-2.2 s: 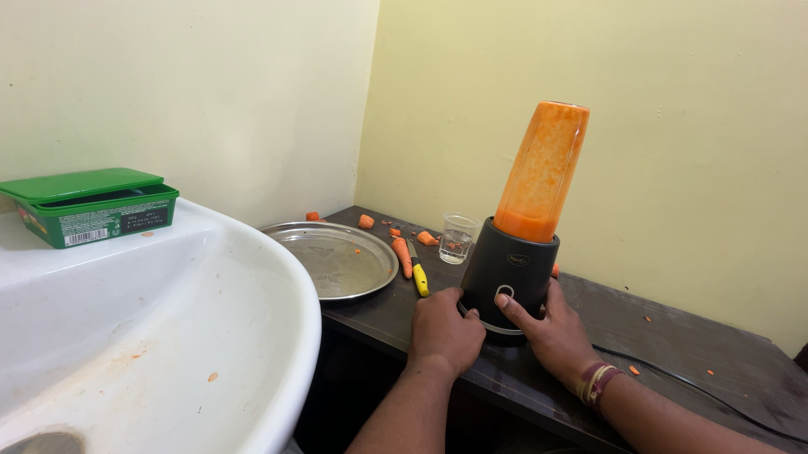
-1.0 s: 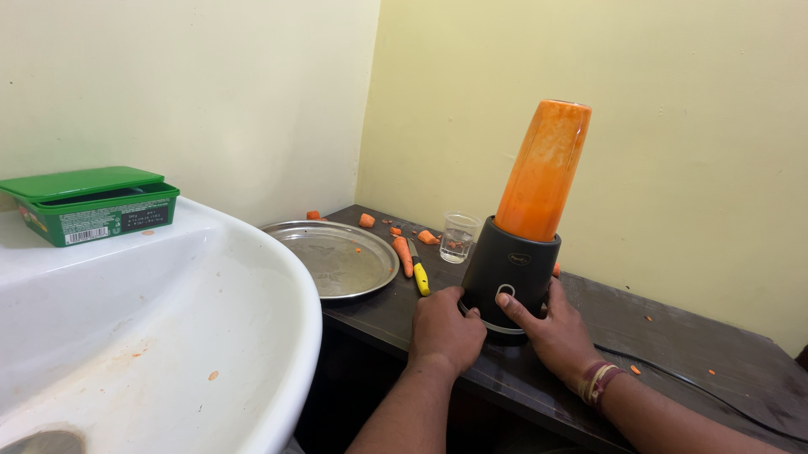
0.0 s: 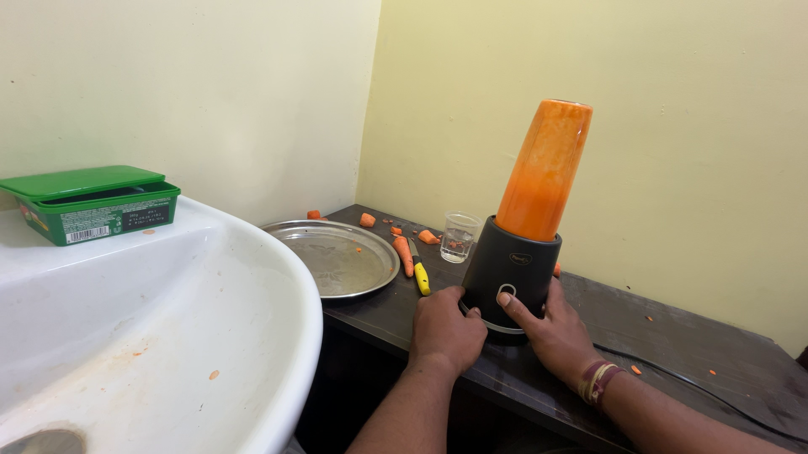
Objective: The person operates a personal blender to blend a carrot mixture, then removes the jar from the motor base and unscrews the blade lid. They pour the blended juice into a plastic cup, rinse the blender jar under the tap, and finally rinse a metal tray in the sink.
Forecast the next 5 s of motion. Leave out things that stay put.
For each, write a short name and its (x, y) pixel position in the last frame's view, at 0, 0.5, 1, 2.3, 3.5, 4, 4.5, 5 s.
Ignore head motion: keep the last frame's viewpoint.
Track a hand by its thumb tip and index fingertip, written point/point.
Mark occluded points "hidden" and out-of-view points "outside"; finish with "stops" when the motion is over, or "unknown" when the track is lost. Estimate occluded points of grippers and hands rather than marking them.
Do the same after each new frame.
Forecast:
black blender motor base: (511, 275) (512, 276) (513, 275) (512, 276) (533, 274) (610, 287) (633, 303) (639, 317)
clear blender jar: (544, 170) (544, 170) (544, 170) (544, 170) (566, 170) (650, 181) (680, 198) (677, 202)
left hand: (474, 313)/(459, 295) (474, 313)/(462, 295) (474, 313)/(460, 295) (474, 313)/(461, 295) (536, 330)/(493, 256) (612, 343)/(562, 261) (620, 327)/(581, 268) (694, 265)/(636, 233)
right hand: (504, 296)/(527, 281) (504, 296)/(530, 282) (504, 296)/(531, 282) (504, 296)/(530, 284) (513, 298)/(539, 269) (590, 311)/(612, 281) (617, 327)/(643, 293) (626, 313)/(642, 280)

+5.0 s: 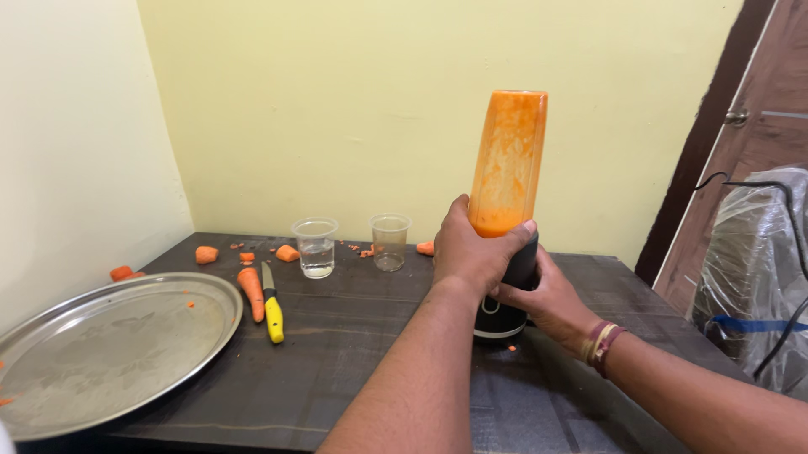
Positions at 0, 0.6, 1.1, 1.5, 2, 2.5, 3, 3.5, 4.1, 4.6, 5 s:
black blender motor base: (502, 288) (488, 293) (517, 284) (516, 267) stops
clear blender jar: (509, 164) (510, 164) (481, 109) (390, 169) (360, 231) (371, 251) (340, 262) (321, 241) (332, 251) stops
black blade lid: hidden hidden (526, 202) (487, 184) (439, 195) (401, 193) (340, 201) (315, 182) (326, 185) stops
empty clear plastic cup: (390, 242) (390, 242) (390, 242) (390, 242) (390, 242) (390, 242) (390, 242) (390, 242) (390, 242) (386, 223) (390, 216)
left hand: (532, 228)/(481, 204) (536, 223)/(482, 212) (531, 164)/(480, 164) (461, 161)/(417, 189) (393, 192)/(403, 202) (364, 257)/(367, 272) (353, 286)/(297, 262) (330, 256)/(283, 245) (355, 283)/(345, 285) (392, 252)/(371, 231) (401, 241)/(378, 219)
right hand: (490, 288)/(502, 245) (488, 284)/(502, 244) (498, 270)/(525, 219) (482, 232)/(522, 174) (420, 219)/(443, 168) (371, 220)/(385, 181) (337, 227)/(366, 176) (327, 249)/(337, 211) (367, 245)/(376, 230) (403, 227)/(410, 223) (408, 232)/(413, 219)

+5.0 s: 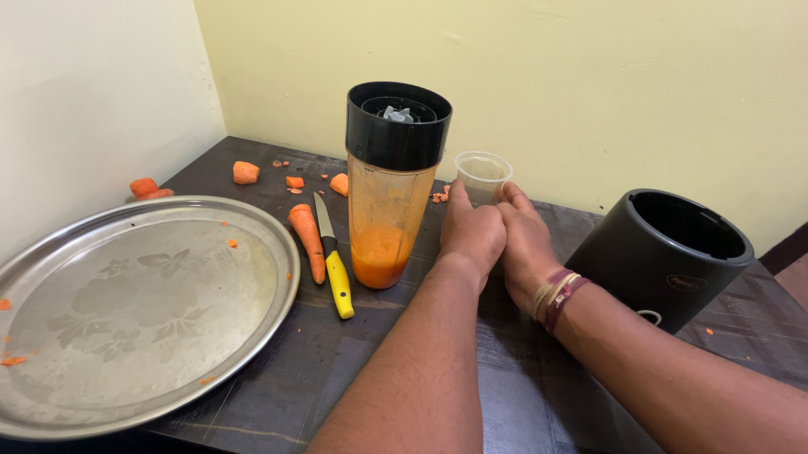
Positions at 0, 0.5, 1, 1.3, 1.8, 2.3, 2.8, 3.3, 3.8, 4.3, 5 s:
clear blender jar: (386, 222) (386, 222) (386, 222) (386, 222) (386, 222) (396, 217) (395, 217) (376, 239) (384, 355) (425, 378) (433, 375)
black blade lid: (398, 125) (398, 125) (398, 125) (398, 125) (398, 125) (408, 132) (406, 129) (361, 115) (357, 239) (445, 262) (446, 267)
empty clear plastic cup: (481, 182) (491, 208) (514, 297) (525, 367) stops
left hand: (491, 221)/(454, 179) (504, 237)/(465, 202) (532, 316)/(474, 258) (542, 386)/(471, 309) (422, 312)/(337, 276) (439, 254)/(341, 214) (443, 247)/(347, 211) (440, 291)/(320, 251) outside/(312, 360) outside/(398, 289) (593, 414)/(393, 329)
right hand: (497, 206)/(500, 183) (512, 231)/(509, 202) (535, 305)/(508, 269) (544, 356)/(517, 310) (564, 321)/(556, 266) (557, 230)/(545, 187) (505, 202)/(496, 158) (436, 321)/(421, 217) outside/(365, 353) outside/(396, 364) outside/(409, 356)

